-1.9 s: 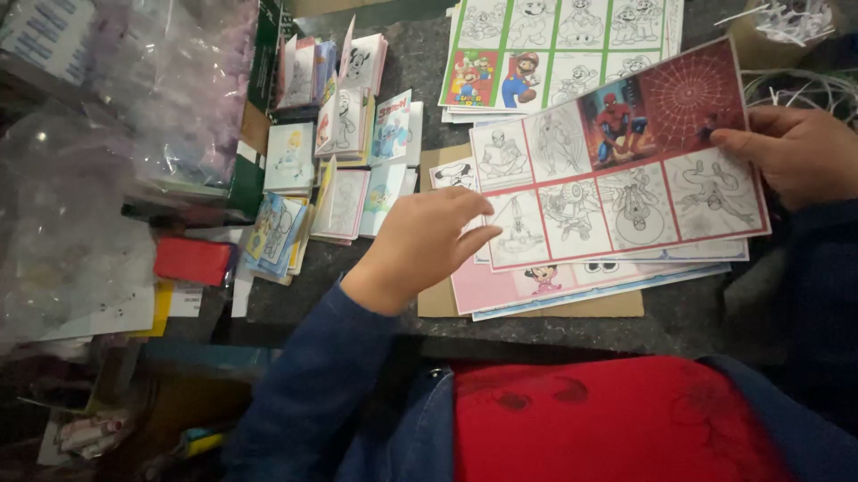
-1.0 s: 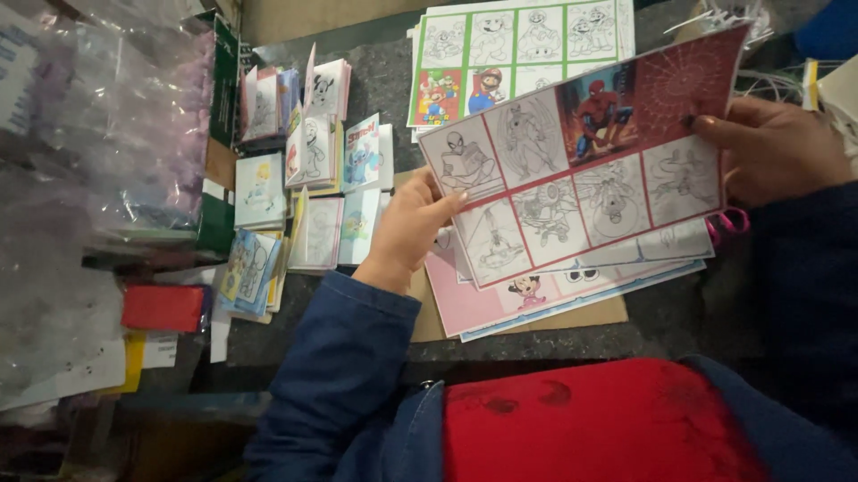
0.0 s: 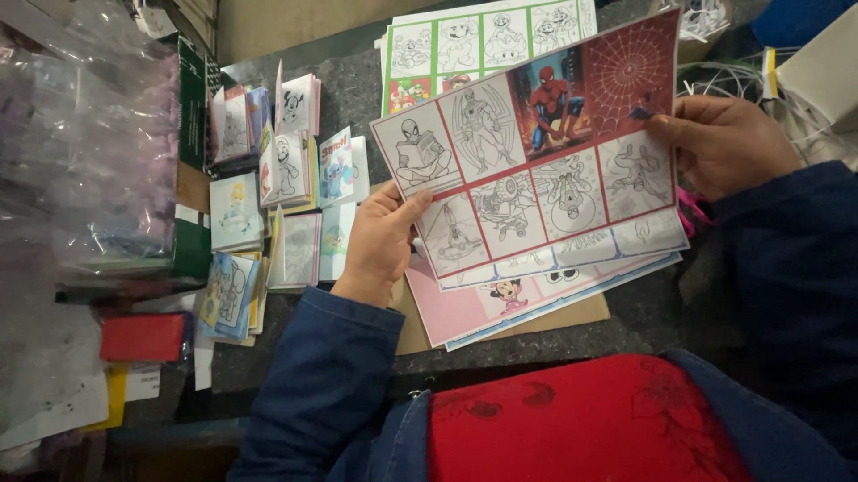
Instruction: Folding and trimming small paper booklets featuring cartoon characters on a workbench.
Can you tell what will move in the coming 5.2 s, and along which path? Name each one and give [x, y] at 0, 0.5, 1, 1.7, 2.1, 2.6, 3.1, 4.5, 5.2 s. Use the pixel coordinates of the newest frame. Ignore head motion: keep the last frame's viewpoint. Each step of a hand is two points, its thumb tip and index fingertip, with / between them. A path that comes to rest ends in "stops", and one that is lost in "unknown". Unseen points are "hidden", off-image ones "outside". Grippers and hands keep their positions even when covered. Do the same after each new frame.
red Spider-Man coloring sheet: [531, 158] [523, 159] [518, 160] [514, 151] [518, 195] [523, 228] [502, 235] [438, 280] [442, 258]
left hand: [425, 194]/[433, 180] [421, 193]/[428, 179] [410, 186]/[419, 173] [384, 190]/[395, 197] [405, 198]/[409, 209] [469, 192]/[473, 188] [466, 193]/[474, 158] [417, 185]/[451, 155] [424, 187]/[453, 162]
right hand: [661, 120]/[647, 128] [657, 121]/[648, 134] [652, 125]/[645, 140] [667, 116]/[655, 131] [631, 120]/[618, 134] [495, 218]/[476, 193] [501, 182]/[499, 174] [482, 232]/[488, 233] [497, 227]/[497, 223]

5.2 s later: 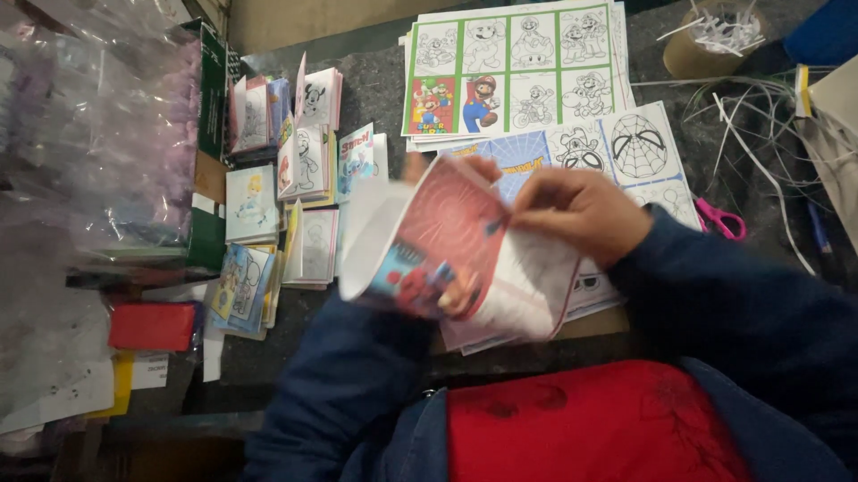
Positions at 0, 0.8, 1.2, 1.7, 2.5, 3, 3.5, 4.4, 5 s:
red Spider-Man coloring sheet: [463, 254] [532, 208] [532, 212] [534, 213] [538, 212] [550, 178] [525, 178] [519, 199] [516, 202]
left hand: [451, 182]/[478, 160] [446, 173]/[480, 168] [470, 196]/[495, 182] [460, 185]/[491, 183] [453, 184]/[491, 190] [472, 195]/[482, 193] [486, 189]/[493, 181] [512, 221]/[485, 168] [527, 246]/[449, 170]
right hand: [519, 227]/[519, 223] [574, 169]/[573, 151] [572, 171]/[573, 155] [580, 163]/[580, 149] [584, 163]/[565, 144] [600, 126]/[596, 121] [575, 139]/[570, 141] [557, 170]/[563, 165] [558, 172]/[562, 169]

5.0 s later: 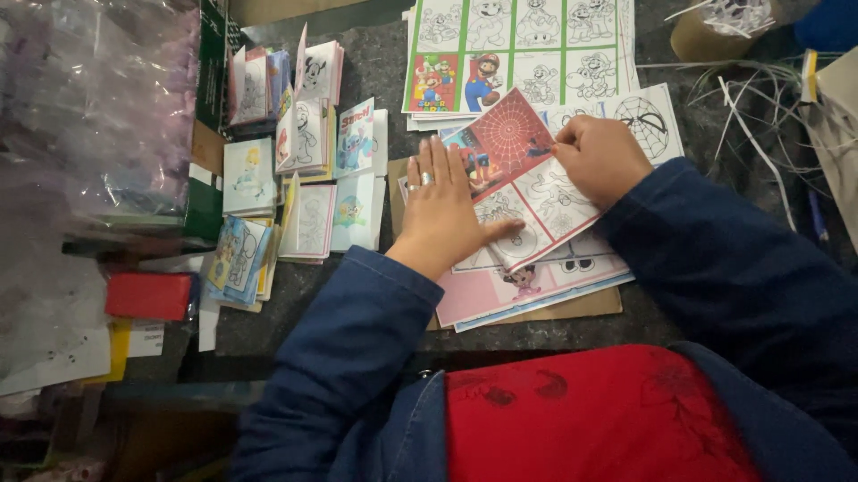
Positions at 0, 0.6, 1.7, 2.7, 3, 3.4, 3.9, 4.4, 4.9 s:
red Spider-Man coloring sheet: [513, 181] [512, 179] [500, 146] [492, 100] [490, 136] [489, 156] [492, 163] [502, 203] [506, 206]
left hand: [522, 225]/[445, 145] [511, 300]/[492, 226] [455, 177]/[466, 159] [443, 176]/[448, 184] [438, 173]/[417, 132] [439, 178]/[433, 146] [433, 174]/[428, 142] [490, 208]/[461, 148] [498, 218]/[465, 154]
right hand: [557, 150]/[562, 147] [557, 150]/[563, 147] [569, 126]/[564, 128] [574, 127]/[567, 132] [549, 157]/[542, 153] [541, 175]/[541, 159] [548, 155]/[551, 144] [534, 199]/[503, 173] [532, 208]/[502, 184]

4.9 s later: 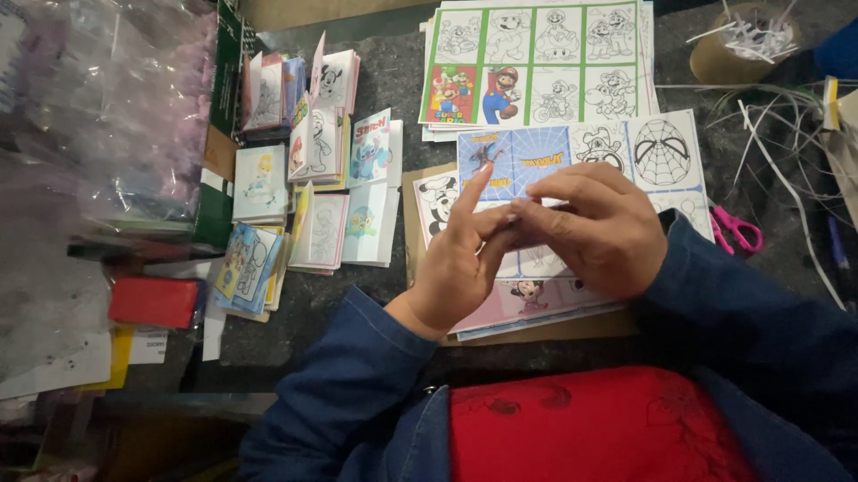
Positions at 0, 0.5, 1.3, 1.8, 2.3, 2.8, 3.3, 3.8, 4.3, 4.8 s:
red Spider-Man coloring sheet: [520, 225] [539, 230] [594, 193] [526, 240] [535, 226] [530, 226] [525, 229] [521, 233] [512, 229] hidden
blue Spider-Man coloring sheet: [576, 167] [576, 167] [576, 167] [576, 167] [576, 167] [576, 167] [576, 167] [590, 187] [630, 94] [596, 165]
left hand: [511, 235]/[481, 171] [518, 236]/[526, 220] [490, 215]/[496, 215] [509, 219]/[512, 219] [487, 218]/[473, 224] [487, 218]/[469, 219] [476, 212]/[461, 215] [476, 212]/[462, 217] [468, 213]/[445, 199] [425, 186]/[447, 182]
right hand: [545, 228]/[518, 204] [565, 221]/[561, 205] [624, 130]/[620, 130] [521, 200]/[515, 188] [519, 296]/[488, 254] [573, 304]/[552, 258] [656, 232]/[657, 212] [678, 173]/[717, 124] [812, 82]/[818, 83] [846, 44]/[839, 26]

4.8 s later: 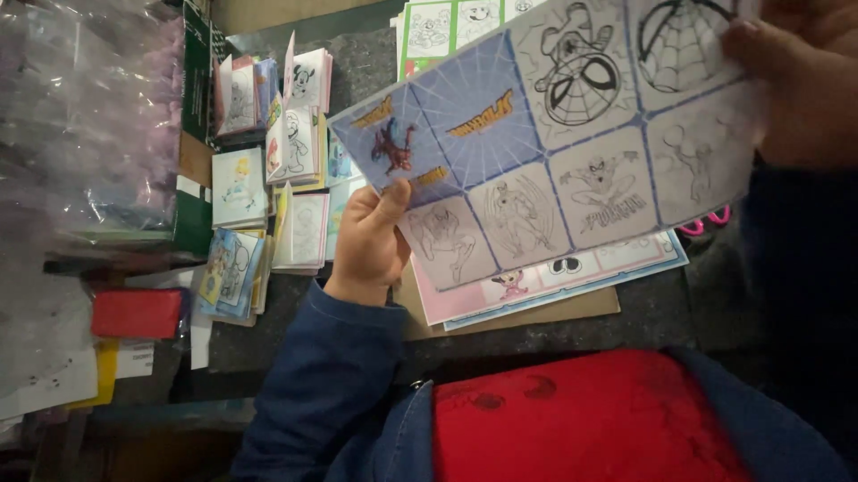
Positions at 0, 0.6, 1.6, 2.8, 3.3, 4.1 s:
blue Spider-Man coloring sheet: [550, 150] [523, 201] [532, 216] [507, 188] [496, 183] [491, 189]
left hand: [396, 183]/[419, 178] [461, 205]/[477, 194] [466, 207]/[474, 187] [453, 195]/[438, 166] [451, 198]/[412, 134] [463, 204]/[456, 161]
right hand: [792, 20]/[784, 2] [556, 134]/[547, 137] [591, 121]/[574, 121] [531, 209]/[531, 121] [533, 188]/[531, 139] [528, 195]/[530, 132]

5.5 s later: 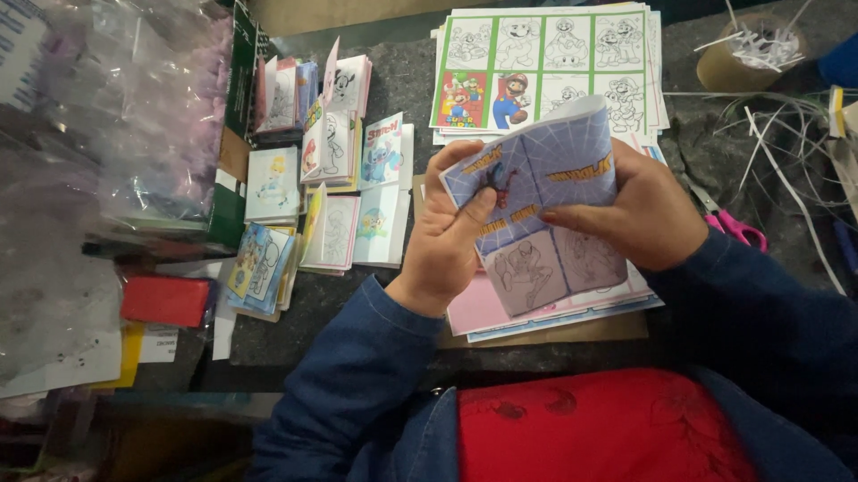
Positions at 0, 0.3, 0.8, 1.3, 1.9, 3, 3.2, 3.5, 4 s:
blue Spider-Man coloring sheet: [540, 214] [541, 216] [537, 220] [502, 206] [456, 175] [521, 208] [522, 208] [536, 216] [551, 229]
left hand: [491, 196]/[477, 145] [479, 188]/[474, 161] [467, 180]/[469, 163] [421, 155]/[413, 143] [370, 140]/[361, 126] [436, 163]/[433, 147] [434, 163]/[432, 148] [453, 171]/[454, 155] [474, 182]/[475, 166]
right hand: [553, 222]/[555, 172] [552, 224]/[553, 172] [559, 209]/[550, 187] [569, 197]/[569, 200] [564, 208]/[559, 199] [577, 183]/[569, 182] [579, 176]/[567, 178] [584, 163]/[568, 169] [594, 149]/[586, 146]

